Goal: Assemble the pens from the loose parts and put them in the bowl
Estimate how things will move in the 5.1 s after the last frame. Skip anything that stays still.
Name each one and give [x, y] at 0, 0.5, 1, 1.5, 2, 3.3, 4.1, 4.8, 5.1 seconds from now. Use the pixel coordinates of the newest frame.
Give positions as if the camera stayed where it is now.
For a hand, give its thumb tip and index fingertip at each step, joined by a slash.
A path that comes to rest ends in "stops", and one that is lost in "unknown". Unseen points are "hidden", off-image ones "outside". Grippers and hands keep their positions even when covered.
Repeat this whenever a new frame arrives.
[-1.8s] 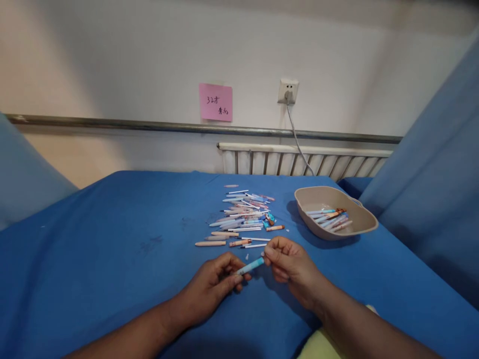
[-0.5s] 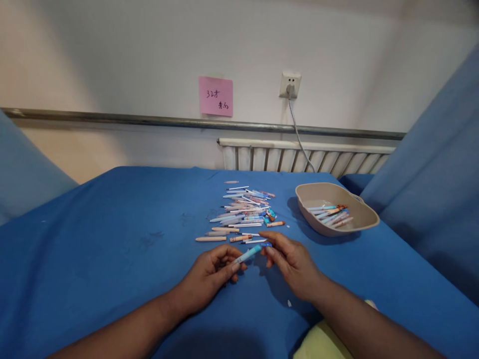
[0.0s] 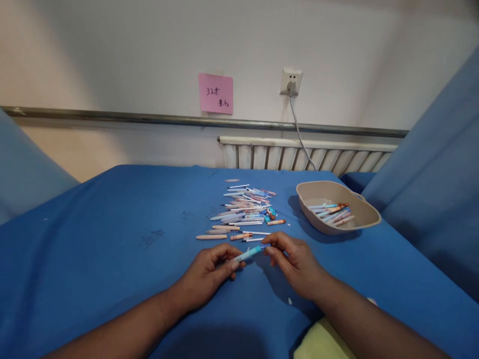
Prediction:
light blue pen: [248, 254] [248, 256] [249, 253] [245, 248] [246, 250] [248, 245] [276, 229] [335, 196] [335, 202]
small dark blue pen cap: [265, 246] [266, 245] [266, 244] [260, 235] [263, 238] [262, 231] [291, 202] [343, 193] [343, 199]
left hand: [242, 264]/[245, 264] [244, 265]/[248, 265] [244, 264]/[247, 262] [241, 254]/[242, 259] [243, 259]/[244, 261] [244, 254]/[244, 259] [282, 227]/[275, 238] [332, 199]/[328, 196] [332, 203]/[328, 199]
right hand: [269, 250]/[262, 246] [264, 245]/[259, 250] [271, 234]/[267, 241] [294, 305]/[287, 304] [288, 238]/[284, 235] [277, 226]/[272, 234] [268, 239]/[265, 242] [268, 236]/[260, 234] [266, 235]/[257, 231]

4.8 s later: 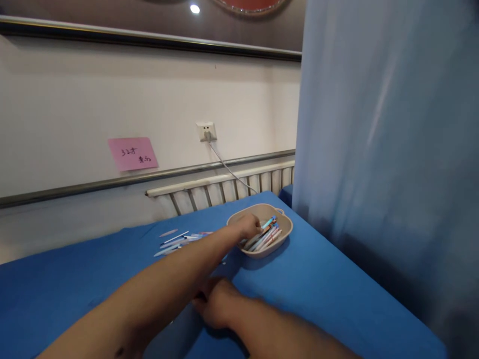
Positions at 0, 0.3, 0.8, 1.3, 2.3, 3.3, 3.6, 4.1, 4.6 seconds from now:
light blue pen: [265, 225] [268, 230] [268, 242] stops
small dark blue pen cap: [274, 218] [276, 223] [279, 230] [279, 230] [279, 230] [279, 230] [279, 230] hidden hidden
peach lower pen barrel: [100, 347] [100, 347] [100, 347] [100, 347] [100, 347] [116, 339] [105, 349] outside outside
white ink refill: [175, 315] [175, 315] [175, 315] [175, 315] [175, 315] [175, 315] [163, 324] [165, 348] [166, 355]
left hand: [264, 229]/[262, 226] [265, 233]/[264, 229] [234, 239]/[235, 238] [148, 341]/[150, 349] [160, 338]/[165, 344] [122, 343]/[133, 334] [125, 340]/[136, 330] [130, 350]/[131, 354] [141, 358]/outside
right hand: [196, 304]/[190, 302] [195, 302]/[190, 299] [202, 300]/[198, 304] [206, 287]/[210, 291] [213, 272]/[217, 279] [206, 302]/[201, 304] [203, 313]/[197, 313] [203, 326]/[201, 330] [202, 335]/[205, 335]

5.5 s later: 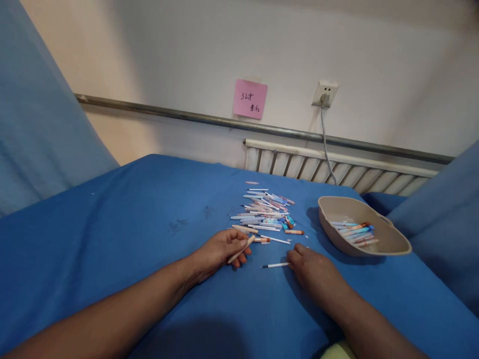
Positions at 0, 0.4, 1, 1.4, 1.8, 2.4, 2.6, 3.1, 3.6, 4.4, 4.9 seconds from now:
pink patterned upper pen barrel: [312, 254] [312, 254] [312, 254] [312, 254] [312, 254] [312, 254] [312, 254] [312, 254] [312, 254] [294, 250] [292, 259]
peach lower pen barrel: [241, 249] [251, 251] [249, 247] [251, 250] [249, 262] [257, 271] [264, 272] [251, 273] [251, 264] [253, 262] [255, 263]
white ink refill: [277, 265] [280, 250] [280, 244] [276, 249] [275, 260] [276, 268] [283, 263] [273, 257] [270, 247] [272, 257] [270, 262]
left hand: [252, 241]/[249, 245] [257, 252]/[252, 253] [255, 249]/[252, 248] [259, 253]/[255, 255] [257, 267]/[260, 266] [266, 276]/[267, 277] [269, 274]/[267, 274] [265, 266]/[264, 269] [263, 257]/[266, 254] [259, 264]/[271, 261] [260, 268]/[273, 266]
right hand: [295, 262]/[293, 268] [294, 257]/[292, 264] [298, 248]/[292, 249] [294, 251]/[290, 254] [290, 259]/[286, 265] [281, 284]/[270, 268] [285, 276]/[281, 246] [285, 272]/[275, 244] [303, 250]/[296, 248] [298, 253]/[295, 257] [293, 263]/[288, 265]

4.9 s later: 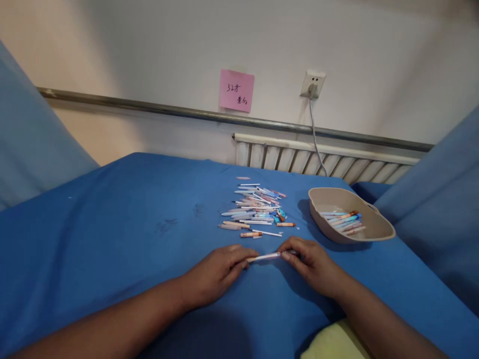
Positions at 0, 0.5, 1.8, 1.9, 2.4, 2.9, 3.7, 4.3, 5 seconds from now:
pink patterned upper pen barrel: [278, 254] [267, 263] [262, 267] [261, 267] [271, 264] [268, 264] [270, 266] [283, 252] hidden
peach lower pen barrel: [245, 260] [244, 266] [242, 270] [242, 269] [254, 265] [242, 264] [242, 267] [243, 260] [230, 228]
white ink refill: [261, 257] hidden hidden hidden hidden hidden [259, 267] [263, 255] [243, 217]
left hand: [250, 265]/[264, 261] [252, 271]/[262, 269] [256, 276]/[256, 270] [254, 276]/[256, 272] [255, 264]/[252, 274] [253, 270]/[252, 270] [255, 271]/[257, 273] [249, 262]/[259, 264] [232, 228]/[239, 221]
right hand: [284, 257]/[279, 259] [276, 265]/[272, 269] [276, 270]/[270, 273] [276, 268]/[272, 274] [277, 270]/[273, 269] [275, 267]/[273, 270] [275, 271]/[271, 272] [281, 254]/[278, 255] [262, 246]/[250, 237]

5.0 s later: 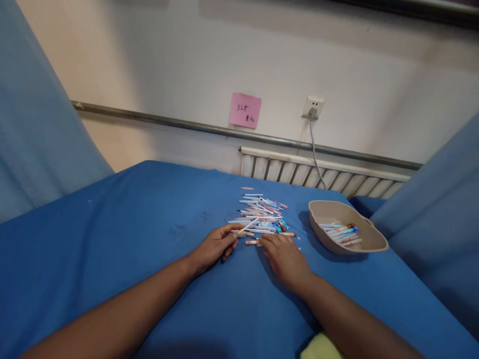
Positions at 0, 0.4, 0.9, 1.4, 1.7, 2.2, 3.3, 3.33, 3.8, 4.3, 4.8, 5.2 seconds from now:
peach lower pen barrel: [239, 233] [239, 236] [244, 245] [248, 252] [246, 260] [245, 263] [247, 264] [248, 263] [252, 262] [251, 266] [257, 275] [256, 278]
white ink refill: [250, 224] [251, 228] [259, 241] [262, 249] hidden hidden hidden hidden hidden hidden hidden hidden
orange patterned upper pen barrel: [254, 242] [261, 243] [278, 243] [277, 247] [267, 258] [264, 260] [269, 260] [269, 259] [273, 258] [274, 266] [271, 277] [269, 280]
left hand: [241, 234]/[246, 227] [241, 237]/[247, 231] [247, 247]/[255, 244] [251, 253]/[263, 252] [255, 263]/[265, 261] [259, 270]/[259, 268] [261, 269]/[256, 258] [260, 263]/[256, 261] [260, 265]/[259, 266] [261, 276]/[263, 273] [263, 274]/[264, 282] [262, 276]/[264, 285]
right hand: [267, 252]/[256, 243] [266, 245]/[262, 246] [283, 244]/[278, 246] [280, 247]/[275, 251] [273, 259]/[267, 261] [271, 262]/[265, 265] [270, 266]/[266, 267] [270, 266]/[266, 267] [270, 265]/[266, 260] [266, 272]/[263, 270] [264, 279]/[263, 278] [261, 283]/[262, 281]

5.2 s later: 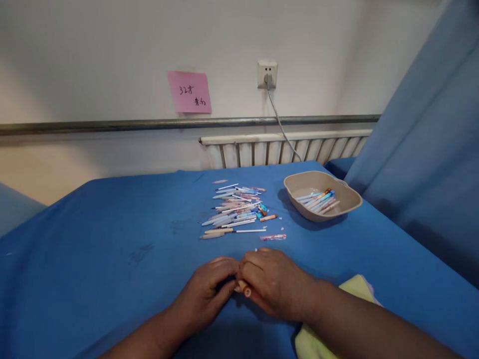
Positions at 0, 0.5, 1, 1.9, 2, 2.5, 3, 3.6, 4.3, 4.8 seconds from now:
peach lower pen barrel: [236, 286] [234, 271] [232, 270] [240, 286] [239, 286] [239, 285] [236, 284] [233, 279] [233, 275] [233, 274]
orange patterned upper pen barrel: [245, 289] [241, 264] [239, 259] [254, 267] [253, 267] [252, 267] [248, 264] [247, 274] [245, 259] [243, 257]
small white plastic pen insert: hidden hidden [285, 280] [260, 252] [258, 254] [258, 256] hidden hidden hidden hidden
left hand: [241, 282]/[246, 290] [237, 277]/[243, 271] [236, 276]/[241, 271] [245, 294]/[246, 299] [245, 294]/[247, 298] [243, 292]/[246, 295] [243, 293]/[246, 289] [239, 285]/[247, 282] stops
right hand: [239, 293]/[242, 288] [302, 288]/[304, 288] [294, 284]/[286, 277] [262, 251]/[265, 249] [262, 254]/[264, 253] [263, 254]/[264, 256] [265, 260]/[251, 257] [265, 262]/[253, 261] [259, 284]/[241, 282] [259, 265]/[244, 248]

